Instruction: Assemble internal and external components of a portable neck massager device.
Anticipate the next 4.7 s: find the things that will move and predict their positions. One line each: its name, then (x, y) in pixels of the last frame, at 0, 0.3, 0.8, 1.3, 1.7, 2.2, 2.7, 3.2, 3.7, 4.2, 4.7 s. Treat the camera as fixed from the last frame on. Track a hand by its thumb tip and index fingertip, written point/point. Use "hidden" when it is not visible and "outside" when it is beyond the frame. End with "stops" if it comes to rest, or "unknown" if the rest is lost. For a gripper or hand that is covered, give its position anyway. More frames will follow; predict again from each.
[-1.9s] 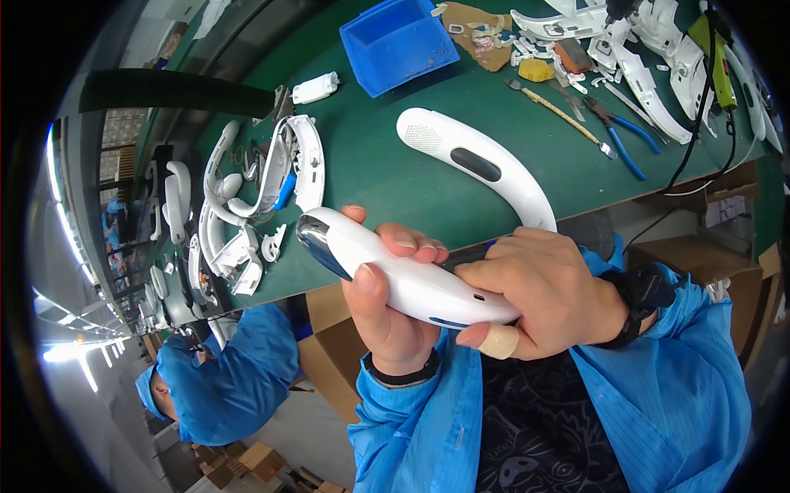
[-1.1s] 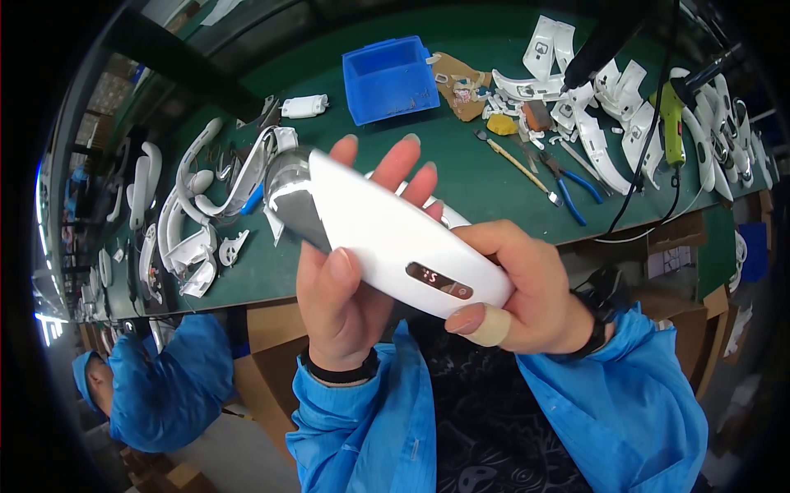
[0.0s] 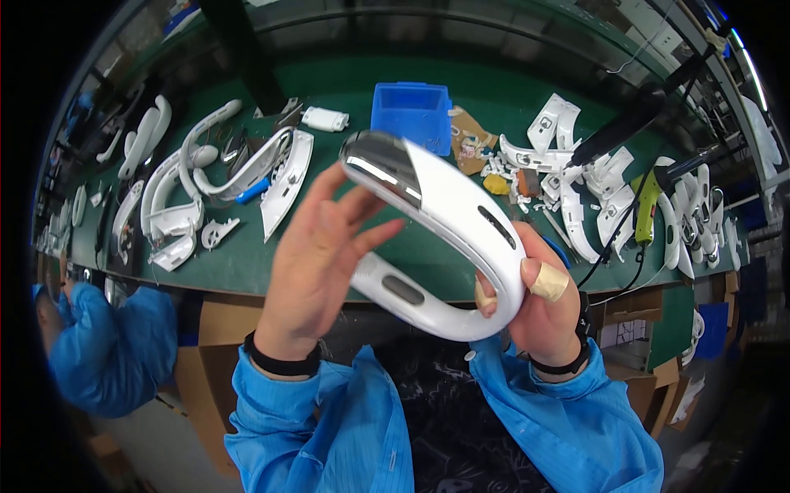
white U-shaped neck massager: (481, 240) (482, 265) (410, 280) (393, 286) (390, 301) (371, 302) (368, 287) (401, 287) (411, 308) (384, 294) (363, 275)
left hand: (322, 196)/(367, 158) (294, 296)/(308, 164) (290, 312)/(310, 242) (287, 314)/(296, 248) (280, 345)/(282, 270) (263, 326)/(279, 264) (230, 307)/(263, 254) (233, 330)/(263, 257) (235, 439)/(251, 315) (242, 347)/(262, 273) (226, 332)/(250, 267)
right hand: (536, 253)/(480, 234) (572, 248)/(491, 255) (408, 300)/(406, 242) (380, 309)/(407, 251) (382, 321)/(416, 267) (388, 318)/(405, 269) (386, 315)/(407, 264) (379, 317)/(382, 274) (380, 355)/(380, 283) (376, 332)/(412, 278) (377, 310)/(404, 268)

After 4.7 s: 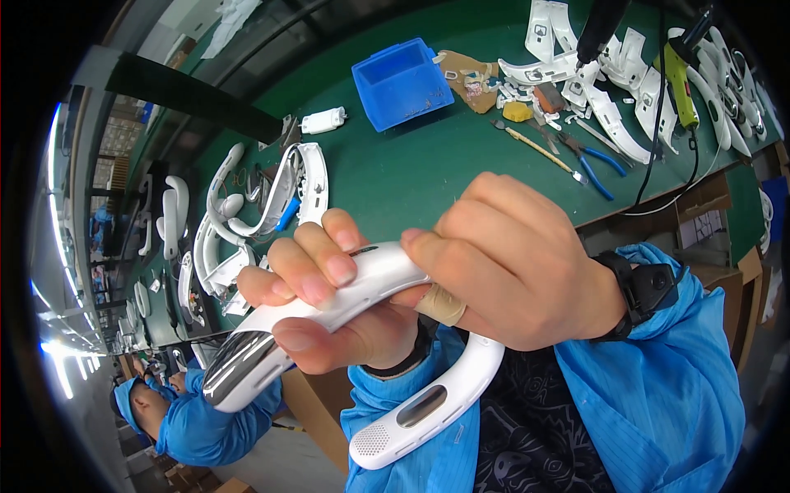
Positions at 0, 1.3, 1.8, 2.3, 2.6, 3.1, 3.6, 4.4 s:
white U-shaped neck massager: (389, 271) (462, 254) (404, 156) (405, 170) (395, 174) (401, 172) (394, 163) (385, 152)
left hand: (276, 370)/(278, 305) (430, 309)/(451, 251) (316, 289)/(322, 202) (305, 283)/(330, 218) (317, 280)/(342, 218) (316, 278)/(341, 215) (322, 266)/(352, 209) (324, 235)/(357, 194)
right hand: (423, 295)/(429, 247) (509, 286)/(454, 182) (507, 232)/(492, 140) (519, 270)/(484, 163) (530, 265)/(496, 161) (526, 260)/(492, 160) (533, 246)/(505, 144) (542, 216)/(514, 120)

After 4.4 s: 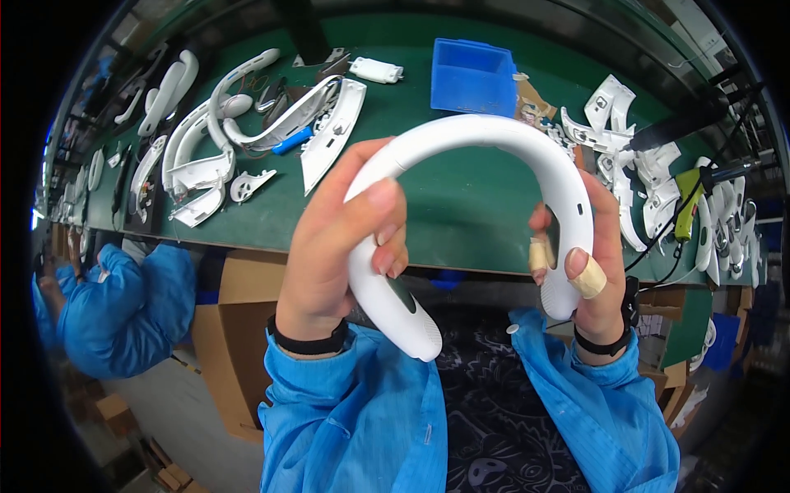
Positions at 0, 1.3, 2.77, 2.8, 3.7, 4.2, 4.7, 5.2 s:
white U-shaped neck massager: (469, 131) (481, 102) (489, 106) (491, 107) (507, 116) (510, 122) (367, 208) (381, 184)
left hand: (380, 176)/(407, 154) (388, 189)/(396, 159) (414, 250)/(379, 176) (414, 251)/(379, 177) (407, 250)/(374, 173) (388, 242)/(374, 171) (386, 190)/(379, 157) (372, 189)/(373, 154)
right hand: (578, 255)/(573, 166) (526, 294)/(583, 148) (589, 265)/(603, 170) (589, 266)/(603, 171) (570, 272)/(595, 172) (571, 281)/(600, 165) (480, 344)/(578, 206) (499, 311)/(545, 225)

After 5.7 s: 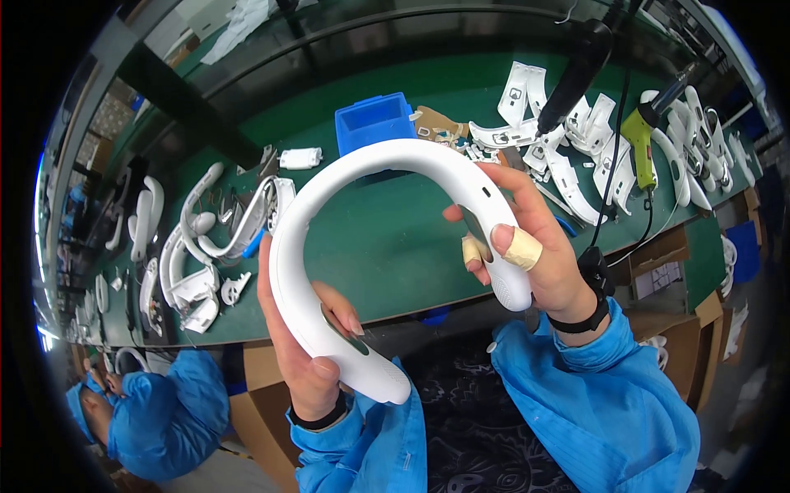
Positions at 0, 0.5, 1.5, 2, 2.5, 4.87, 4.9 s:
white U-shaped neck massager: (377, 157) (388, 183) (446, 238) (438, 217) (440, 220) (449, 256) (448, 256)
left hand: (326, 366)/(301, 264) (279, 341)/(305, 234) (379, 168)/(381, 118) (277, 123)/(273, 122) (398, 161)/(396, 148) (456, 229)/(459, 231) (453, 223)/(457, 227)
right hand: (494, 230)/(472, 167) (496, 232)/(467, 196) (490, 330)/(479, 295) (496, 327)/(487, 285) (495, 328)/(486, 285) (489, 329)/(466, 296) (490, 331)/(467, 299)

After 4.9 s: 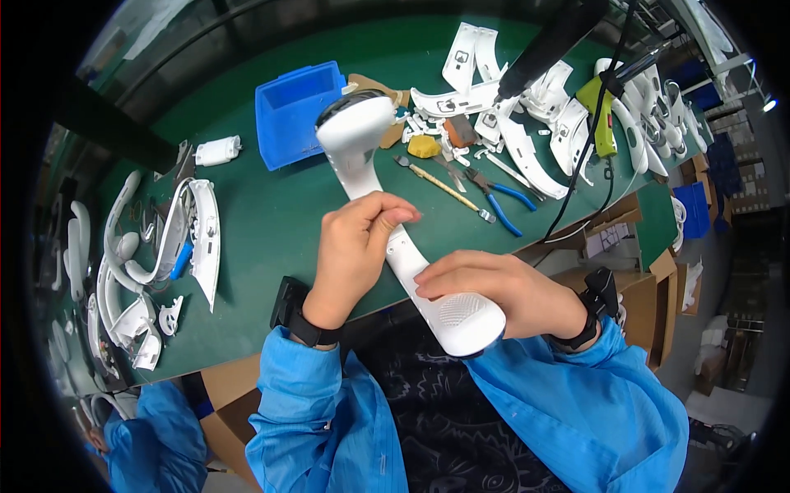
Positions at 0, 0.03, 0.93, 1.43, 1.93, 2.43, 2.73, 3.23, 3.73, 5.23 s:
white U-shaped neck massager: (399, 246) (398, 248) (395, 239) (390, 226) (395, 233) (398, 241) (398, 241) (400, 246) (399, 245) (392, 247)
black electric screwdriver: (549, 47) (549, 47) (549, 47) (549, 47) (550, 61) (518, 74) (505, 90) (493, 111) (482, 107) (473, 193)
left hand: (402, 213)/(406, 215) (400, 207)/(404, 210) (393, 197)/(391, 202) (392, 202)/(388, 206) (399, 211)/(391, 210) (407, 217)/(397, 214) (409, 215)/(398, 213) (414, 216)/(399, 214) (402, 215)/(399, 209) (393, 205)/(385, 201)
right hand: (455, 325)/(426, 294) (455, 327)/(426, 298) (448, 313)/(419, 269) (632, 76)/(624, 53) (568, 41)/(525, 10) (638, 107)/(470, 4) (650, 119)/(441, 36) (640, 140)/(406, 73) (640, 113)/(386, 73) (580, 264)/(417, 194)

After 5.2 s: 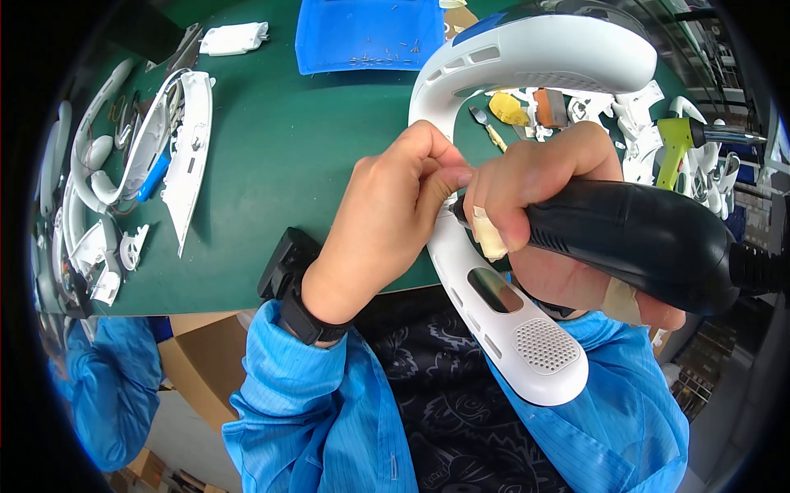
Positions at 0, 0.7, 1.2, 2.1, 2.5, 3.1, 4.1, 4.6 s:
white U-shaped neck massager: (442, 228) (450, 220) (447, 227) (441, 206) (433, 209) (417, 226) (402, 246) (459, 205)
black electric screwdriver: (617, 234) (684, 229) (693, 221) (672, 226) (634, 272) (576, 250) (567, 249) (717, 195)
left hand: (458, 174)/(450, 166) (457, 180)/(451, 175) (469, 204)/(453, 193) (507, 106)/(514, 32) (480, 99)/(482, 32) (473, 99)/(478, 36) (491, 87)/outside (492, 94)/(505, 12)
right hand: (679, 362)/(563, 211) (741, 330)/(678, 159) (740, 323)/(696, 141) (728, 317)/(644, 144) (696, 389)/(598, 199) (677, 392)/(538, 208) (692, 371)/(537, 206) (775, 257)/(732, 136)

